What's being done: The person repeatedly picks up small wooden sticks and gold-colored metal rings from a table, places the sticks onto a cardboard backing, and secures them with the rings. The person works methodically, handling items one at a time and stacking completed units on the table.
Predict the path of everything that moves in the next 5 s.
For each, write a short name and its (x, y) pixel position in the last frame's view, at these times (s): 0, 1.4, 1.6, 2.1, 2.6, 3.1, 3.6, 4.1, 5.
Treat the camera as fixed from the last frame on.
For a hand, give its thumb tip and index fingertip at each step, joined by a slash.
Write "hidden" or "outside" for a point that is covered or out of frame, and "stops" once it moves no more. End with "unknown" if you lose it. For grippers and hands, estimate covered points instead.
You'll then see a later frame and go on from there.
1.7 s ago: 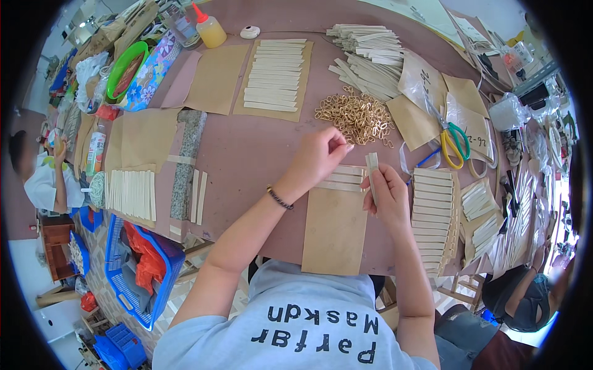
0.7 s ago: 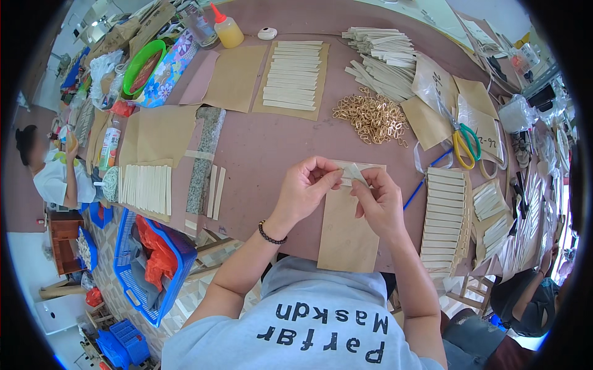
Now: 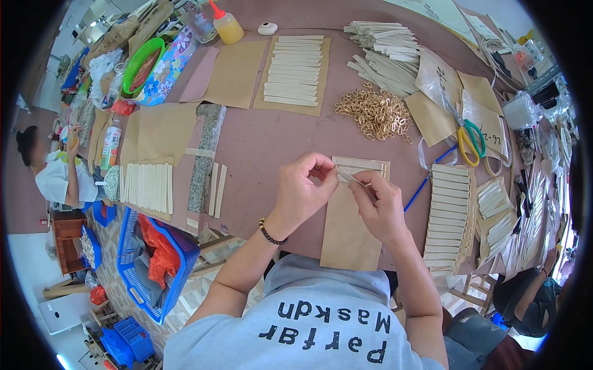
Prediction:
cream flat strip: (348, 178) (350, 176) (350, 178) (354, 181) (357, 183) (357, 185) (357, 186) (362, 169) (378, 167)
cream flat strip: (361, 186) (370, 181) (367, 181) (364, 182) (364, 183) (365, 182) (365, 181) (416, 177) (387, 186)
gold metal ring: (336, 168) (339, 170) (342, 174) (346, 178) (345, 182) (346, 185) (346, 187) (333, 172) hidden
left hand: (335, 172)/(332, 166) (335, 176)/(334, 171) (337, 179)/(334, 174) (340, 185)/(339, 182) (338, 188)/(335, 182) (336, 194)/(340, 185) (343, 194)/(340, 186) (331, 176)/(330, 165) (347, 201)/(349, 191)
right hand: (354, 187)/(356, 181) (354, 185)/(365, 176) (354, 185)/(365, 174) (351, 185)/(364, 174) (353, 188)/(363, 176) (355, 189)/(361, 177) (356, 190)/(362, 177) (402, 172)/(404, 174) (362, 181)/(360, 173)

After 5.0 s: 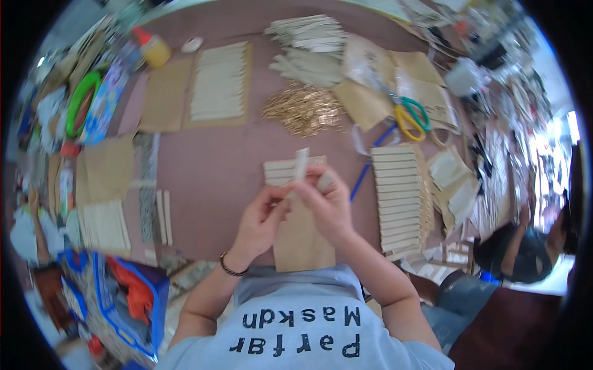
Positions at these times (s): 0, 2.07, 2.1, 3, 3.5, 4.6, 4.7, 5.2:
cream flat strip: (300, 167) (298, 191) stops
cream flat strip: (324, 181) (333, 175) (333, 174) (371, 152) (367, 160) (308, 177) (306, 178) (303, 178)
left hand: (288, 204)/(289, 193) (289, 230)/(284, 209) (289, 230)/(283, 209) (332, 144)/(334, 136) (337, 134)/(332, 125) (295, 174)/(292, 170) (295, 176)/(293, 172) (296, 180)/(294, 181)
right hand: (297, 182)/(294, 174) (321, 187)/(328, 182) (321, 187)/(328, 181) (367, 124)/(361, 135) (370, 148)/(364, 140) (311, 183)/(315, 179) stops

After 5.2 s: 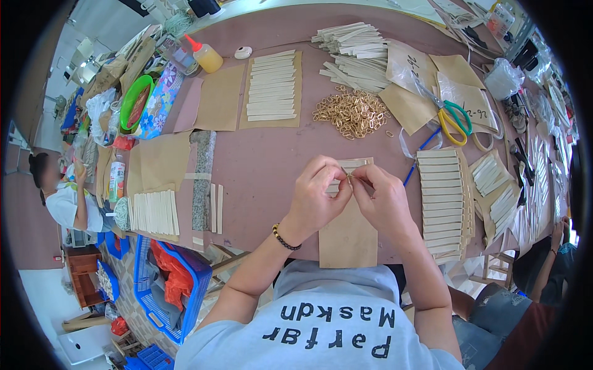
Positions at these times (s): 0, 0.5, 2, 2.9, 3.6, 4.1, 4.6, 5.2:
cream flat strip: (350, 177) (344, 189) (355, 187) (336, 198) (346, 198) stops
gold metal ring: (348, 176) (339, 190) (359, 184) hidden hidden hidden hidden hidden
left hand: (344, 178)/(342, 178) (330, 195)/(328, 189) (342, 217)/(339, 203) (339, 239)/(331, 215) (338, 239)/(330, 216) (339, 239)/(332, 207) stops
right hand: (354, 181)/(357, 176) (350, 193)/(349, 187) (356, 186)/(354, 187) (342, 196)/(346, 203) (373, 194)/(376, 195) (372, 205)/(375, 194) (371, 198)/(373, 193) (370, 197)/(374, 193)

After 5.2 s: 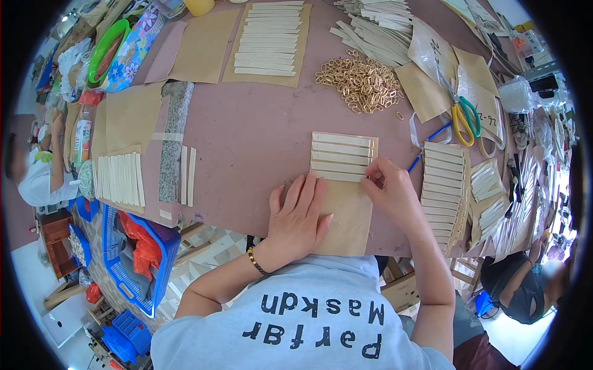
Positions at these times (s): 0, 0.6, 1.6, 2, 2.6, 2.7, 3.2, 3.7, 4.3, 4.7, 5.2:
cream flat strip: (191, 177) (191, 177) (192, 163) (242, 170) (353, 187) (359, 189) (390, 172) (363, 161) (350, 162) (345, 166) (346, 165)
cream flat strip: (184, 176) (184, 176) (185, 163) (239, 170) (355, 189) (363, 191) (388, 147) (372, 146) (370, 151) (363, 151) (367, 154)
gold metal ring: hidden hidden hidden hidden hidden hidden (351, 109) (358, 131) (336, 143) (336, 152) (338, 159)
left hand: (326, 219)/(319, 181) (358, 204)/(355, 159) (229, 190)/(192, 176) (286, 221)/(281, 190) (338, 184)/(348, 175) (348, 182)/(354, 172) (350, 110)/(343, 105) (351, 133)/(345, 136) (328, 153)/(328, 147) (325, 159)/(329, 154) (328, 166)/(334, 162)
right hand: (367, 180)/(371, 176) (380, 180)/(383, 173) (349, 176)/(346, 161) (294, 210)/(267, 183) (351, 197)/(349, 169) (353, 192)/(352, 173) (384, 167)/(384, 165) (360, 169)/(366, 157) (352, 180)/(371, 160) (349, 182)/(367, 156) (350, 180)/(357, 160)

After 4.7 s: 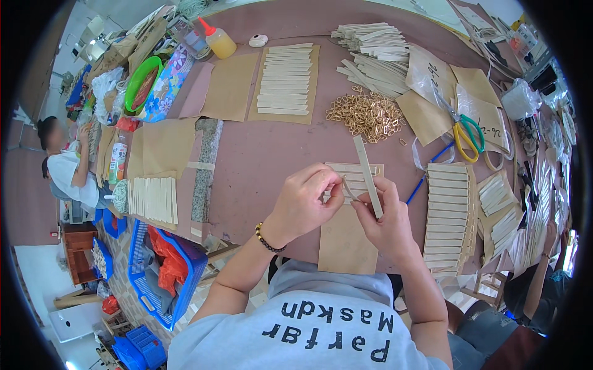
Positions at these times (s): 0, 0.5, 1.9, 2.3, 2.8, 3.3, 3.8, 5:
cream flat strip: (349, 190) (353, 188) (353, 197) (362, 194) (333, 208) (324, 207) (337, 207) (336, 211)
cream flat strip: (368, 177) (372, 180) (345, 161) (345, 161) (345, 161) (345, 161) (345, 161) (342, 155)
gold metal ring: (343, 179) (345, 184) (345, 197) hidden hidden hidden hidden (373, 214)
left hand: (335, 185)/(336, 180) (338, 191)/(341, 187) (338, 205)/(338, 196) (338, 201)/(340, 190) (336, 249)/(333, 224) (338, 251)/(334, 226) (338, 250)/(334, 225) (332, 117)/(326, 114)
right hand: (357, 205)/(370, 181) (357, 203)/(363, 185) (354, 204)/(352, 195) (372, 196)/(369, 187) (355, 210)/(356, 212) (347, 209)/(349, 211) (372, 212)/(376, 212) (357, 175)/(350, 170)

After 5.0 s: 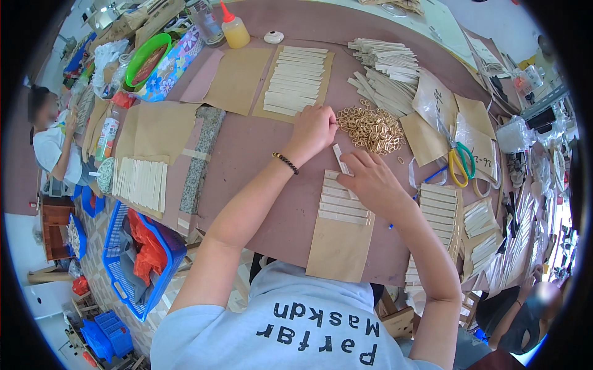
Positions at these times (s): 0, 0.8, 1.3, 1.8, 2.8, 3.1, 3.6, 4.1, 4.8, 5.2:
cream flat strip: (343, 165) (365, 171) (352, 194) (342, 198) (342, 206) (343, 208) (343, 210) (353, 187) (363, 198) (339, 221)
gold metal ring: (337, 126) (331, 197) (330, 189) (337, 197) (332, 208) (333, 210) (336, 209) (329, 199) (364, 196) hidden
left hand: (335, 126)/(330, 122) (328, 199)/(327, 197) (327, 194)/(327, 191) (331, 202)/(331, 196) (326, 211)/(324, 207) (328, 213)/(323, 201) (333, 216)/(326, 203) (325, 204)/(329, 186) (338, 218)/(340, 218) (323, 258)/(323, 238)
right hand: (354, 185)/(348, 180) (375, 180)/(374, 175) (351, 205)/(354, 200) (345, 206)/(349, 202) (345, 212)/(345, 203) (345, 213)/(343, 207) (346, 213)/(345, 209) (372, 199)/(375, 195) (364, 200)/(358, 200) (349, 223)/(347, 223)

